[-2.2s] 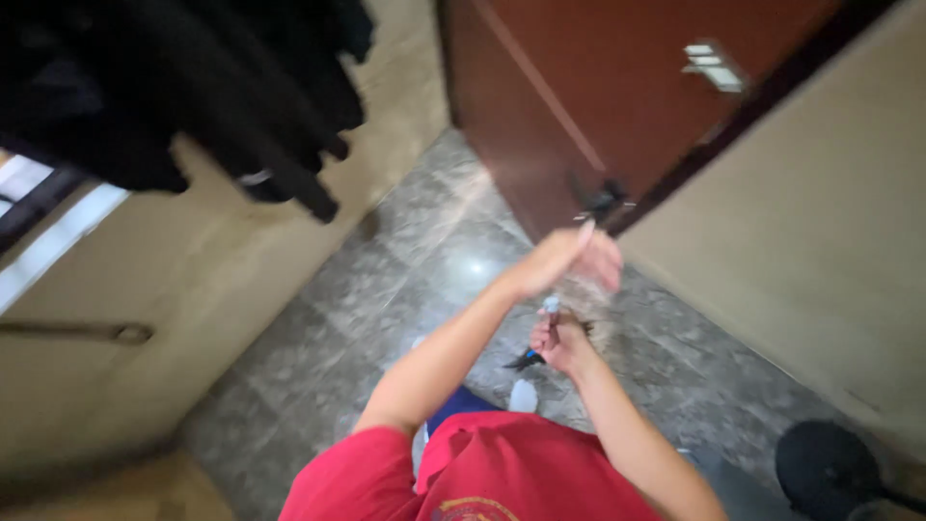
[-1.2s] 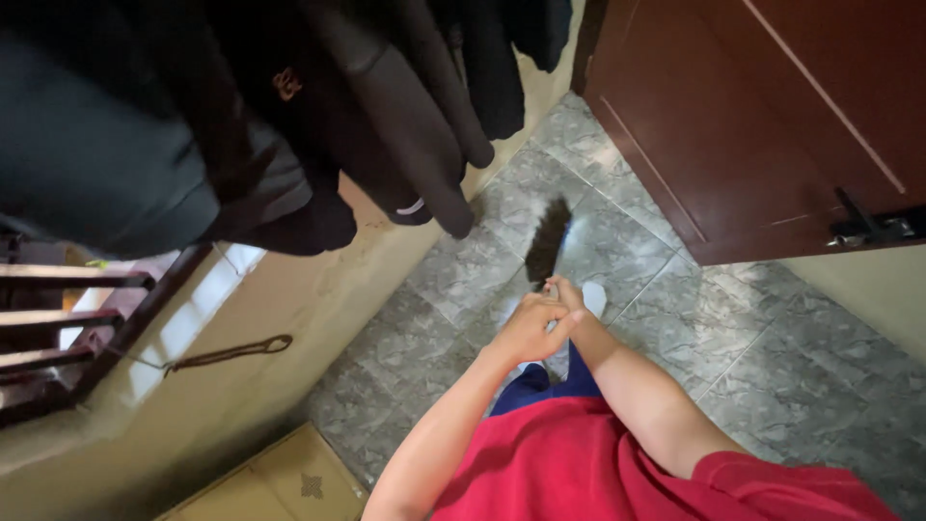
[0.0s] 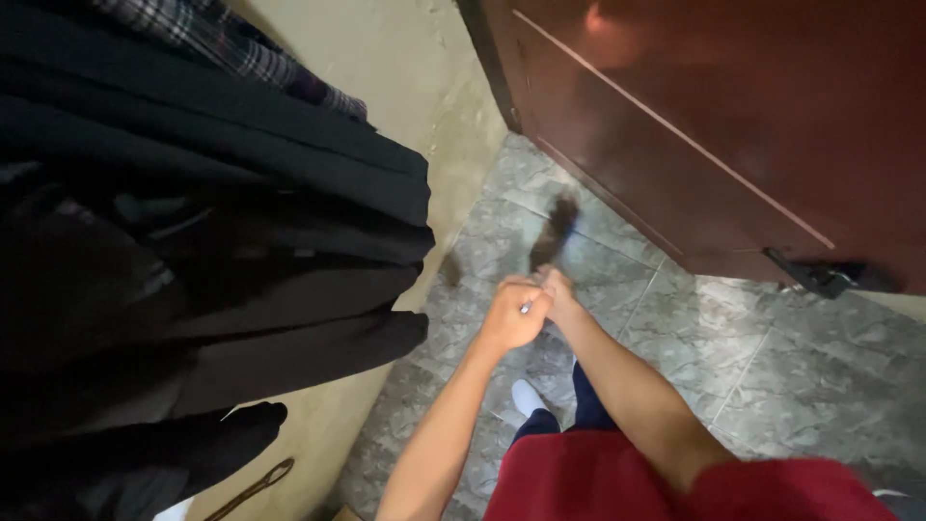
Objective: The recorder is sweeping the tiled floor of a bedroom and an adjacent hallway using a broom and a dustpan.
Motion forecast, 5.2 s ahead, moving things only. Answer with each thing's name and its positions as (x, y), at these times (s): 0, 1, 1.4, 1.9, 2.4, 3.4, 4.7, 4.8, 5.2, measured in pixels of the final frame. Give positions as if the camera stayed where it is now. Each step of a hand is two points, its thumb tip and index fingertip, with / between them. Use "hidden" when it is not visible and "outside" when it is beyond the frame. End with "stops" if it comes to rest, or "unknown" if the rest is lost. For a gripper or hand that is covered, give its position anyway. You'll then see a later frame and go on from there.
broom with blue head and black bristles: (546, 263) (539, 232) (587, 264) (551, 301) (615, 389) (830, 412) (637, 393) (614, 391) (554, 388)
reddish-brown wooden door: (723, 130) (723, 130) (723, 130) (723, 130) (723, 130) outside (439, 190) (404, 196) (331, 188)
left hand: (547, 296)/(538, 308) (576, 283)/(565, 296) (593, 312)/(588, 317) (619, 364)/(592, 371) outside/(634, 488) (784, 326)/(778, 264) (531, 418)/(507, 414) (499, 419)/(469, 414) (380, 391)/(365, 386)
right hand: (536, 257)/(533, 257) (527, 246)/(527, 255) (574, 265)/(570, 267) (563, 313)/(553, 315) (625, 423)/(619, 381) (846, 394)/(841, 398) (645, 359)/(639, 365) (622, 360)/(618, 362) (556, 367)/(554, 362)

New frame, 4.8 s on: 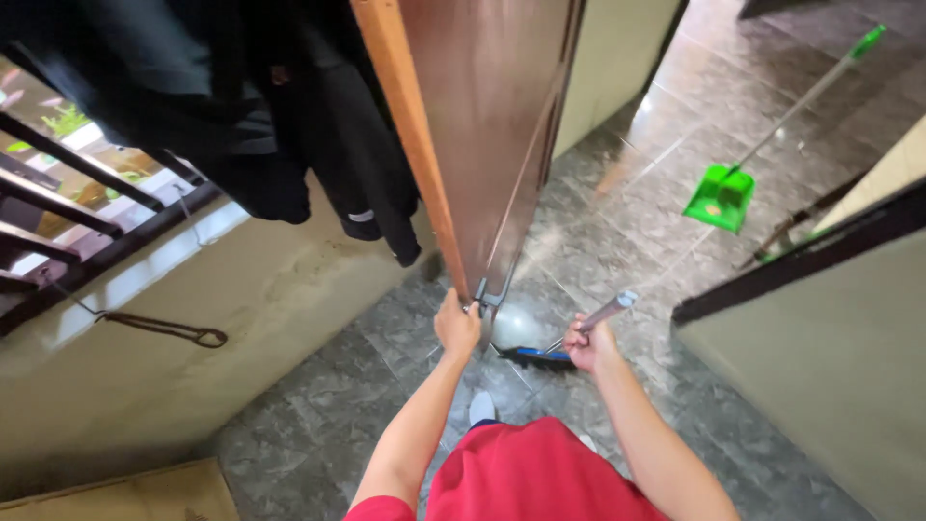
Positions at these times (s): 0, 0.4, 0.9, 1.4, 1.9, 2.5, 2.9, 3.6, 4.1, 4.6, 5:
broom with blue head and black bristles: (567, 337) (523, 311) (499, 308) (444, 311) (508, 302) (516, 303) (594, 245) (576, 178) (637, 224) (683, 168) (693, 244)
reddish-brown wooden door: (470, 130) (419, 105) (408, 126) (447, 59) stops
left hand: (477, 301)/(455, 288) (393, 242)/(374, 246) (363, 219)/(351, 237) (483, 330)/(460, 343) (521, 313)/(516, 322) (612, 277)/(594, 284) (605, 239)/(603, 253) (587, 174)/(577, 186) (664, 155)/(640, 169) (718, 202)/(692, 202) (724, 209)/(705, 221)
right hand: (583, 310)/(578, 313) (532, 291)/(530, 291) (506, 290)/(507, 295) (454, 321)/(448, 322) (498, 321)/(498, 325) (527, 285)/(526, 292) (563, 266)/(564, 275) (554, 209)/(554, 217) (625, 215)/(608, 217) (670, 195)/(660, 205) (652, 251)/(643, 253)

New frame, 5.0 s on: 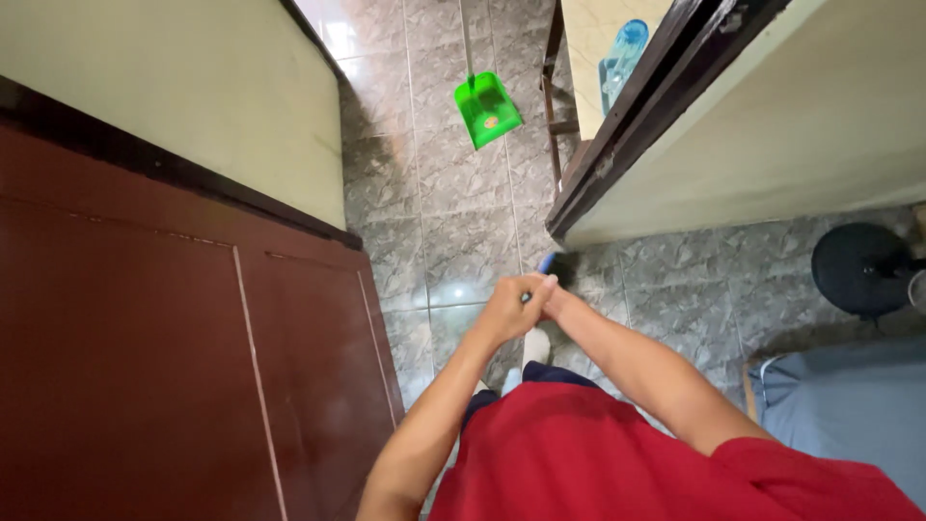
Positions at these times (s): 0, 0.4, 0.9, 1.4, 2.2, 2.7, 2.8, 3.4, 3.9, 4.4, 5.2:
broom with blue head and black bristles: (544, 272) (514, 238) (465, 231) (353, 251) (336, 190) (321, 131) (312, 142) (285, 116) (276, 122) (285, 80) (364, 49)
left hand: (550, 279)/(544, 293) (578, 289)/(555, 300) (519, 256)/(508, 267) (383, 211)/(379, 237) (370, 103)/(375, 131) (348, 72)/(359, 88) (370, 68)/(376, 86) (333, 35)/(340, 67) (303, 31)/(311, 64) (302, 24)/(306, 53) outside/(406, 15)
right hand: (513, 273)/(509, 281) (513, 248)/(517, 261) (469, 236)/(480, 247) (395, 236)/(398, 240) (375, 188)/(382, 195) (357, 155)/(352, 161) (350, 143)/(343, 160) (316, 103)/(311, 132) (318, 123)/(318, 142) (328, 110)/(321, 113) (384, 94)/(394, 101)

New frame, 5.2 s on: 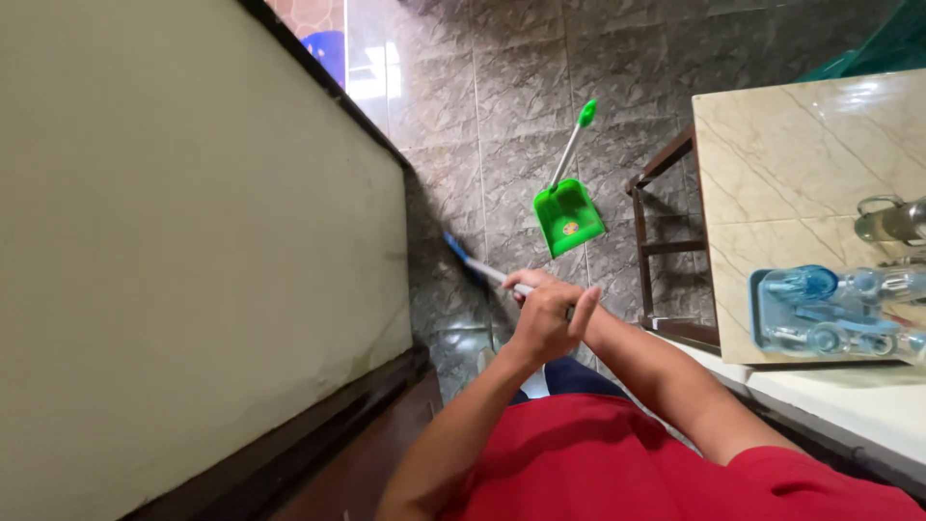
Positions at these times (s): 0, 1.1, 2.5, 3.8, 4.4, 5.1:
broom with blue head and black bristles: (496, 276) (580, 302) (578, 249) (564, 311) (612, 332) (626, 228)
green long-handled dustpan: (569, 217) (569, 217) (555, 213) (434, 278) stops
left hand: (596, 297)/(582, 315) (591, 320)/(571, 330) (527, 144)/(533, 136) (364, 265)/(340, 245) (615, 342)/(582, 345) (633, 217)/(611, 230)
right hand: (499, 282)/(510, 291) (561, 309)/(559, 300) (593, 243)/(588, 255) (549, 306)/(553, 315) (578, 305)/(569, 325) (595, 224)/(578, 227)

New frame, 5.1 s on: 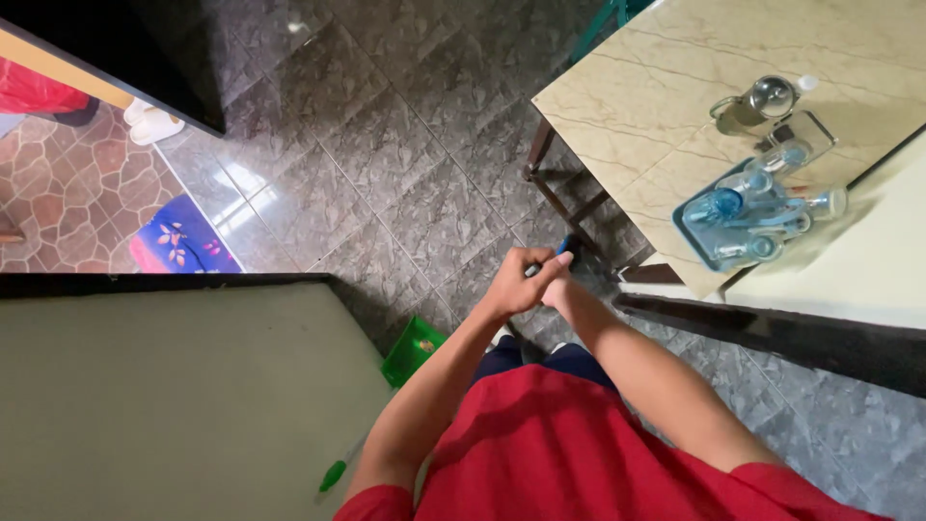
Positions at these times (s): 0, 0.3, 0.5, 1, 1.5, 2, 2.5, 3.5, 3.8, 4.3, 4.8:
broom with blue head and black bristles: (560, 250) (491, 225) (489, 229) (476, 230) (431, 274) (398, 226) (334, 299) (288, 142) (234, 181) (209, 154) (200, 169)
left hand: (567, 260)/(555, 278) (554, 260)/(538, 275) (565, 260)/(542, 273) (545, 244)/(539, 242) (458, 228)/(467, 249) (398, 241)/(412, 251) (330, 237)/(346, 256) (278, 101)/(295, 126) (240, 114)/(254, 139) (152, 117)/(169, 150) (165, 126)/(174, 156)
right hand: (528, 249)/(516, 260) (499, 235)/(494, 243) (495, 233)/(505, 247) (477, 227)/(490, 238) (453, 250)/(450, 261) (411, 247)/(417, 253) (366, 284)/(364, 293) (314, 193)/(317, 197) (272, 208)/(286, 206) (268, 191)/(274, 190) (258, 181)/(256, 190)

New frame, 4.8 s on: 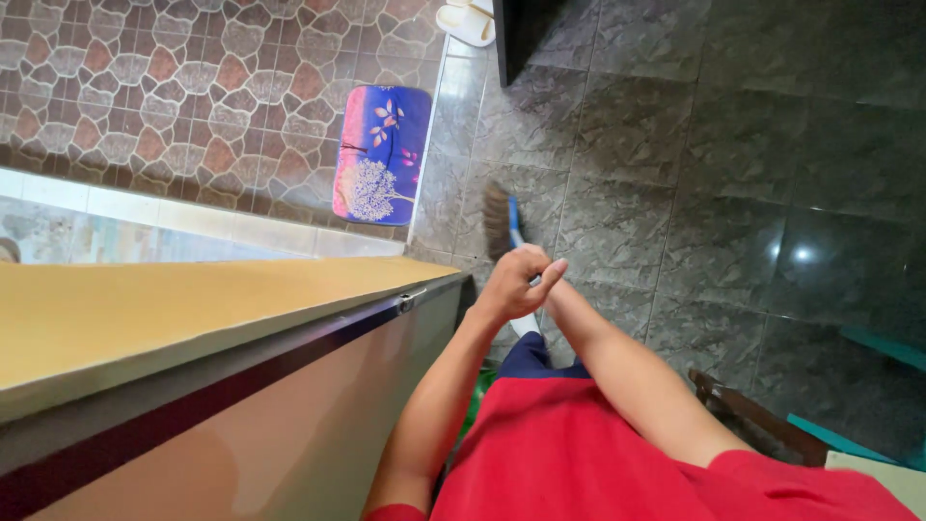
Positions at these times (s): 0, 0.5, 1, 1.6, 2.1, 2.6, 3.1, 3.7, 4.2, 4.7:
broom with blue head and black bristles: (517, 240) (492, 193) (607, 144) (508, 60) outside (493, 24) (573, 43) (688, 206) (700, 187) (612, 351)
left hand: (562, 268)/(536, 282) (586, 212)/(567, 230) (608, 134)/(581, 160) (544, 68)/(517, 90) outside (518, 16)/(506, 41) (634, 72)/(603, 83) (681, 203)/(672, 170) (640, 228)/(633, 211) (631, 331)/(624, 306)
right hand: (529, 249)/(519, 249) (514, 214)/(498, 232) (566, 167)/(563, 170) (518, 104)/(507, 107) (446, 29)/(438, 36) (523, 100)/(508, 99) (578, 104)/(571, 95) (638, 216)/(631, 209) (646, 198)/(652, 196) (609, 316)/(604, 309)

